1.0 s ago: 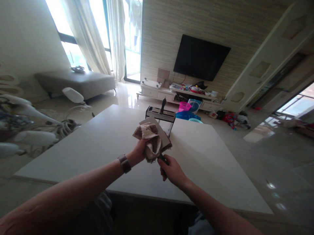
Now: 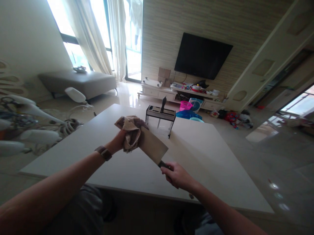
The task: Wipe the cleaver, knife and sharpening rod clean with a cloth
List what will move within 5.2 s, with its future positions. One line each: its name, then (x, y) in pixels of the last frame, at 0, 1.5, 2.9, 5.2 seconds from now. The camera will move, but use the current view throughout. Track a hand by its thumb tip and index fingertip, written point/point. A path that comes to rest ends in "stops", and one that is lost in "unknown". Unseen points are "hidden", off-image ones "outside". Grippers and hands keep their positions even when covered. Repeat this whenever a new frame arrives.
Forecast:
brown and beige cloth: (131, 132) (134, 138) hidden hidden
left hand: (137, 126)/(139, 122) (141, 133)/(140, 129) unknown

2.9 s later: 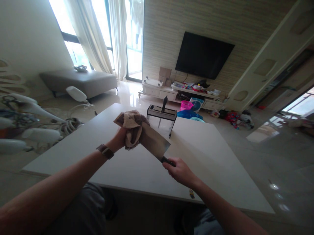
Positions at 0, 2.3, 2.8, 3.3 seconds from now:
steel cleaver with dark handle: (156, 144) (153, 145) (152, 148) (152, 151)
right hand: (162, 163)/(168, 170) (157, 167)/(161, 172) (158, 170)/(162, 176) (159, 171)/(163, 176)

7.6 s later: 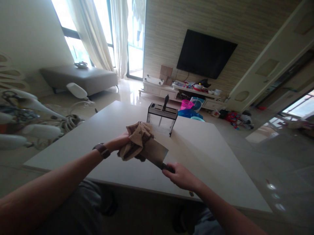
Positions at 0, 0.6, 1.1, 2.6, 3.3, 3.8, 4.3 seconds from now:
steel cleaver with dark handle: (156, 153) (156, 153) (156, 153) (157, 143) (157, 135) (156, 144) (155, 151)
brown and beige cloth: hidden (136, 140) (136, 140) (133, 125) (146, 132) (141, 135) (136, 139)
right hand: (163, 171)/(167, 176) (163, 175)/(168, 176) (163, 175)/(167, 176) (161, 165)/(167, 170) (153, 157)/(157, 161) (161, 168)/(165, 172) (163, 173)/(166, 176)

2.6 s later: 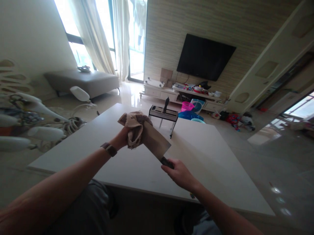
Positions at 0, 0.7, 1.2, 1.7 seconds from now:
steel cleaver with dark handle: (157, 144) (158, 137) (157, 145) (156, 152)
brown and beige cloth: (134, 127) (147, 133) (142, 137) (137, 141)
left hand: (140, 123)/(141, 121) (152, 128)/(151, 125) unknown
right hand: (161, 166)/(168, 171) (154, 158)/(158, 162) (161, 169)/(165, 173) (163, 174)/(167, 177)

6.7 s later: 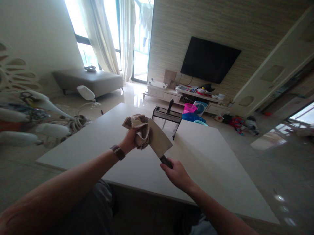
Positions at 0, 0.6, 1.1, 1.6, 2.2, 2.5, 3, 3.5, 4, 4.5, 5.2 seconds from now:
steel cleaver with dark handle: (159, 141) (164, 134) (165, 133) (165, 130) (166, 135) (163, 138) (164, 134) (167, 134) (167, 133) (165, 138) (163, 137)
brown and beige cloth: (156, 138) (159, 143) (156, 139) (161, 143) (155, 136) (148, 131) (159, 141) (156, 138) (161, 143) (150, 135) (153, 137)
right hand: (160, 164)/(165, 169) (160, 164)/(160, 160) (161, 162)/(162, 159) (161, 160)/(160, 156) (164, 161)/(165, 161) (163, 164)/(166, 165) (163, 164)/(161, 161) (165, 161)/(164, 159) (161, 160)/(160, 156) (166, 164)/(168, 165) (160, 164)/(162, 165)

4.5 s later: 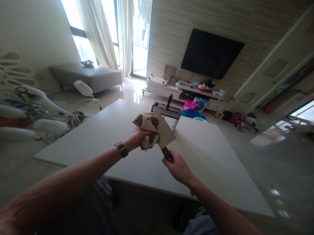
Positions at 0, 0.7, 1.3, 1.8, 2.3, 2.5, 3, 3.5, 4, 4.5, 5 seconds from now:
steel cleaver with dark handle: (163, 133) (161, 133) (156, 138) (162, 135) (163, 137) (158, 136) (167, 127) (159, 135) (165, 129) stops
brown and beige cloth: (147, 130) (151, 133) (150, 132) (148, 131) (147, 127) (135, 117) (145, 130) (148, 128) (141, 124) (148, 129) (149, 131)
right hand: (164, 159)/(165, 161) (158, 160)/(160, 160) (159, 167)/(162, 168) (159, 162)/(163, 163) (160, 154)/(154, 164) (164, 153)/(157, 167) (172, 146)/(176, 148) (163, 152)/(166, 153) (171, 148)/(174, 151) (167, 148)/(170, 150) (168, 149)/(171, 151)

